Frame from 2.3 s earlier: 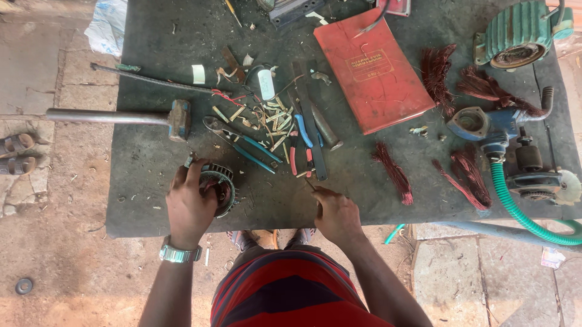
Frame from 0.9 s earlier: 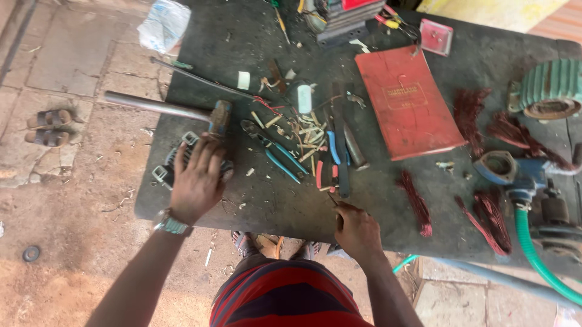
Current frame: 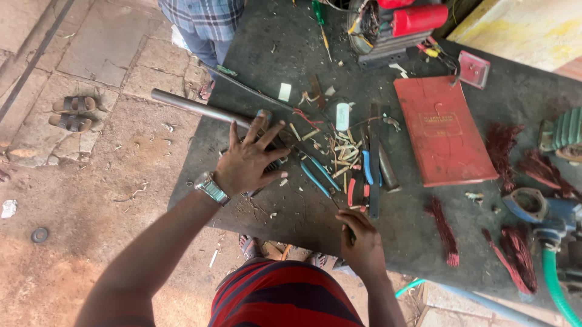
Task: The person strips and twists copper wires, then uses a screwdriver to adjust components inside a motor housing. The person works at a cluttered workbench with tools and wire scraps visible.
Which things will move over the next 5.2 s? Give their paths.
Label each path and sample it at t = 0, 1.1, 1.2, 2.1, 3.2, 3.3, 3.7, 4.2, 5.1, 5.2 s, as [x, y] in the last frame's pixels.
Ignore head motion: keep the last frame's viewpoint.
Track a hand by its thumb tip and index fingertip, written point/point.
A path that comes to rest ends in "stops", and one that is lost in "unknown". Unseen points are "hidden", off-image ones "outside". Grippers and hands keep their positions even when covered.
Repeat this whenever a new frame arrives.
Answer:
small finned blue-grey motor housing: [255, 163] [237, 179] [236, 182] [240, 195] [239, 182] [237, 187] stops
green-handled screwdriver: [342, 214] [318, 195] [321, 194] [325, 192] [325, 196] stops
left hand: [286, 177]/[287, 148] [273, 175]/[249, 152] [270, 174]/[241, 156] [268, 195]/[248, 164] [220, 154]/[209, 140] [216, 162]/[198, 151] [212, 173]/[204, 181] [215, 179]/[210, 182] [211, 182]/[211, 181] [212, 183]/[212, 181]
right hand: [345, 225]/[339, 215] [326, 206]/[320, 198] [329, 207]/[322, 199] [327, 207]/[321, 199] [250, 161]/[236, 136] [245, 164]/[229, 142] [236, 170]/[226, 151] [246, 170]/[234, 154] [249, 173]/[235, 159] [252, 173]/[238, 160]

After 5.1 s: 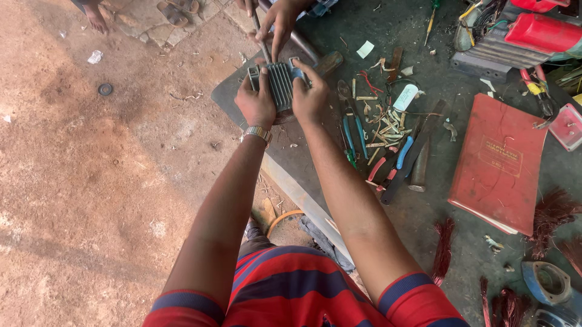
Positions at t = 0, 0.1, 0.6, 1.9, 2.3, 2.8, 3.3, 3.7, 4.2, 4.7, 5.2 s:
small finned blue-grey motor housing: [279, 88] [280, 88] [279, 87] [273, 89] [263, 93] [261, 86] [245, 79] stops
left hand: [263, 66]/[263, 70] [264, 66]/[264, 70] [252, 64]/[258, 68] [247, 71]/[245, 70] [235, 81]/[240, 84] [234, 72]/[236, 77] [215, 66]/[218, 70] [219, 64]/[222, 68] stops
right hand: [299, 75]/[294, 55] [301, 77]/[296, 57] [301, 78]/[296, 57] [297, 78]/[288, 59] [287, 77]/[275, 60] [284, 70]/[276, 53] [264, 60]/[253, 44] [268, 60]/[257, 45] stops

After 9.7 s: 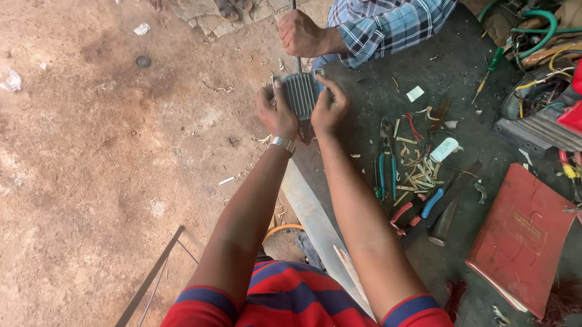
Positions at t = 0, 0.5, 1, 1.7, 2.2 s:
left hand: [276, 78]/[278, 87] [279, 80]/[280, 86] [281, 75]/[282, 87] [281, 77]/[282, 89] [279, 67]/[279, 72]
right hand: [326, 87]/[317, 72] [330, 88]/[322, 75] [332, 84]/[323, 70] [331, 84]/[323, 68] [332, 69]/[324, 56]

